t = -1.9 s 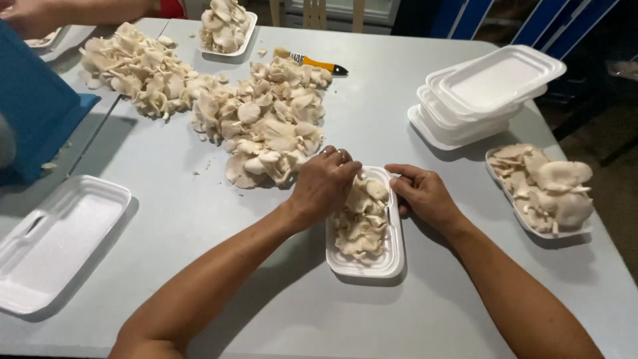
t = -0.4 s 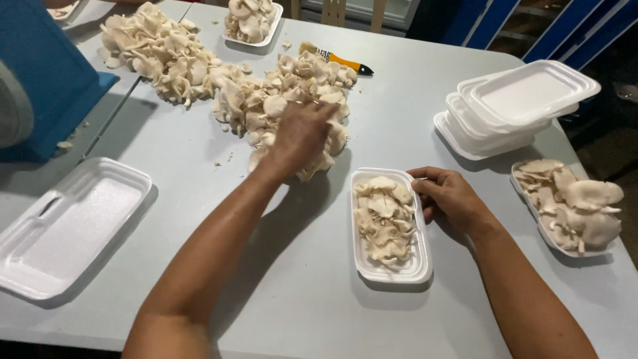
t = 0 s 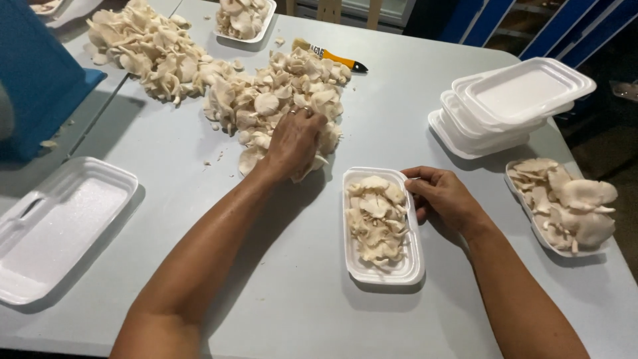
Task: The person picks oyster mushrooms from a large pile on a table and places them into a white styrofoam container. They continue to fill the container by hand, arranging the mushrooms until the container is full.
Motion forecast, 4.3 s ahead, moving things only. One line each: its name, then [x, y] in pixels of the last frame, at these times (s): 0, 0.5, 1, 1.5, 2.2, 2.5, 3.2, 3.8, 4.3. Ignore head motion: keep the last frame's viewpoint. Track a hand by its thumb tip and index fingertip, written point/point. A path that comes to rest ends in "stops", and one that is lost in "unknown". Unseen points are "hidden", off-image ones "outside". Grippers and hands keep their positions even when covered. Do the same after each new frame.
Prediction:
large white oyster mushroom cluster: [307, 165] [306, 154] [297, 157] [273, 158] [248, 159] stops
left hand: [314, 138]/[320, 132] [314, 106]/[317, 102] [282, 93]/[291, 67] [286, 144]/[282, 141] [323, 140]/[324, 132] [327, 153]/[326, 141] [378, 198]/[377, 199] [348, 190]/[357, 175] [348, 180]/[351, 167]

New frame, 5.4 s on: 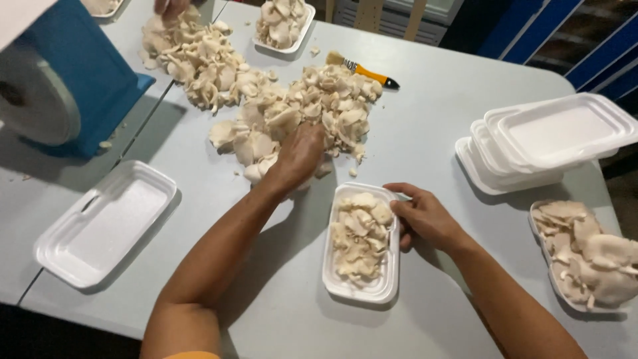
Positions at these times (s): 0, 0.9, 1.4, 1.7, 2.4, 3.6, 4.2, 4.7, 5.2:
white foam tray of mushrooms: [362, 242] [366, 255] [362, 244] [362, 245] [375, 223] [372, 222] [376, 225] [370, 226] [371, 226]
left hand: [323, 146]/[325, 148] [358, 243]/[356, 250] [317, 157]/[319, 158] [309, 151]/[309, 152] [359, 193]/[368, 194] [316, 161]/[314, 172] [367, 211]/[373, 210] [323, 162]/[322, 172] [333, 177]/[337, 182]
right hand: [392, 205]/[384, 189] [389, 203]/[381, 191] [387, 202]/[379, 191] [387, 202]/[378, 191] [403, 187]/[400, 176] [401, 187]/[397, 176] stops

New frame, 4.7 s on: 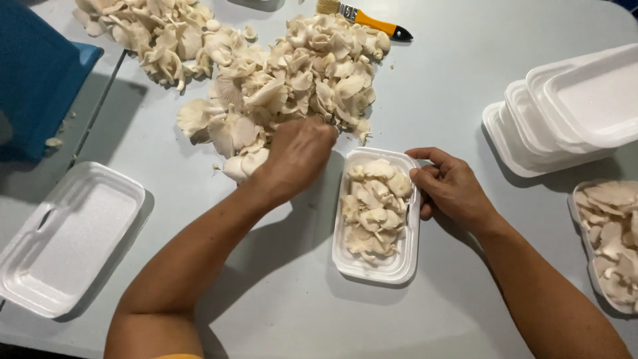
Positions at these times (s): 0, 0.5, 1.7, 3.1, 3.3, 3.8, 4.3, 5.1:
left hand: [319, 140]/[318, 152] [330, 163]/[336, 167] [329, 155]/[335, 158] [345, 133]/[356, 129] [344, 132]/[345, 136] [369, 198]/[381, 199] [305, 99]/[320, 92] [316, 110]/[321, 112]

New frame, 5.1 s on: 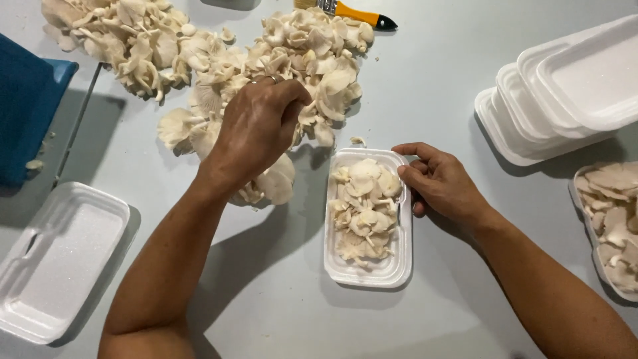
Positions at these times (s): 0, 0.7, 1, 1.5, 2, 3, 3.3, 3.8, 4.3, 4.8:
white foam tray of mushrooms: [368, 217] [369, 218] [377, 223] [367, 212] [381, 228] [377, 229] [376, 209] stops
left hand: [297, 107]/[302, 108] [314, 143]/[322, 140] [379, 213]/[387, 179] [398, 258]/[396, 260] [374, 224]/[368, 203] [293, 131]/[298, 128] [313, 115]/[311, 114] [372, 222]/[368, 230] [352, 213]/[366, 208] [388, 232]/[427, 204]
right hand: [399, 172]/[392, 156] [400, 172]/[392, 156] [398, 168]/[389, 158] [397, 167]/[388, 157] [404, 175]/[393, 166] [411, 183]/[399, 166] [416, 164]/[408, 146] [409, 163]/[399, 151] stops

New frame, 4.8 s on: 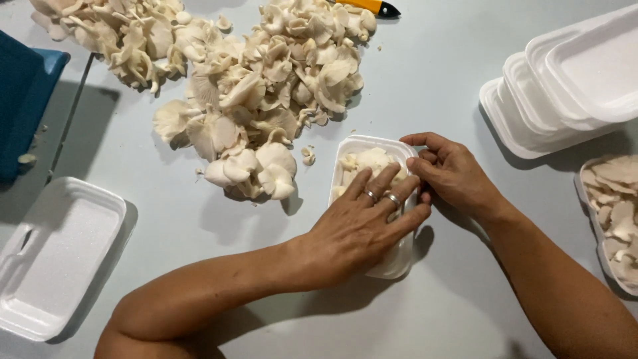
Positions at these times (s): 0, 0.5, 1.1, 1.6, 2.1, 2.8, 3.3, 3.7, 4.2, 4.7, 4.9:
broad flat oyster mushroom cap: hidden hidden hidden [390, 217] [385, 195] [376, 199] stops
left hand: [386, 229]/[426, 202] [355, 168]/[374, 126] [317, 50]/[327, 68] [382, 200]/[400, 192] [369, 178]/[383, 174] [265, 70]/[262, 66] [349, 161]/[368, 156] [348, 166]/[357, 166] [329, 173]/[343, 164] [349, 168]/[361, 158] [348, 168]/[357, 166]

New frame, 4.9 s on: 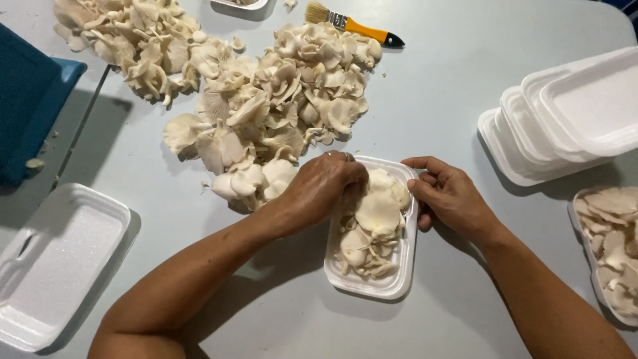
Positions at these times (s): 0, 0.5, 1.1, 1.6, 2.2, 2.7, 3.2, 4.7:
left hand: [351, 185]/[359, 184] [334, 193]/[339, 187] [313, 90]/[313, 85] [397, 241]/[385, 238] [383, 258]/[377, 264] [343, 201]/[347, 194] [300, 159]/[310, 152] [348, 87]/[349, 89]

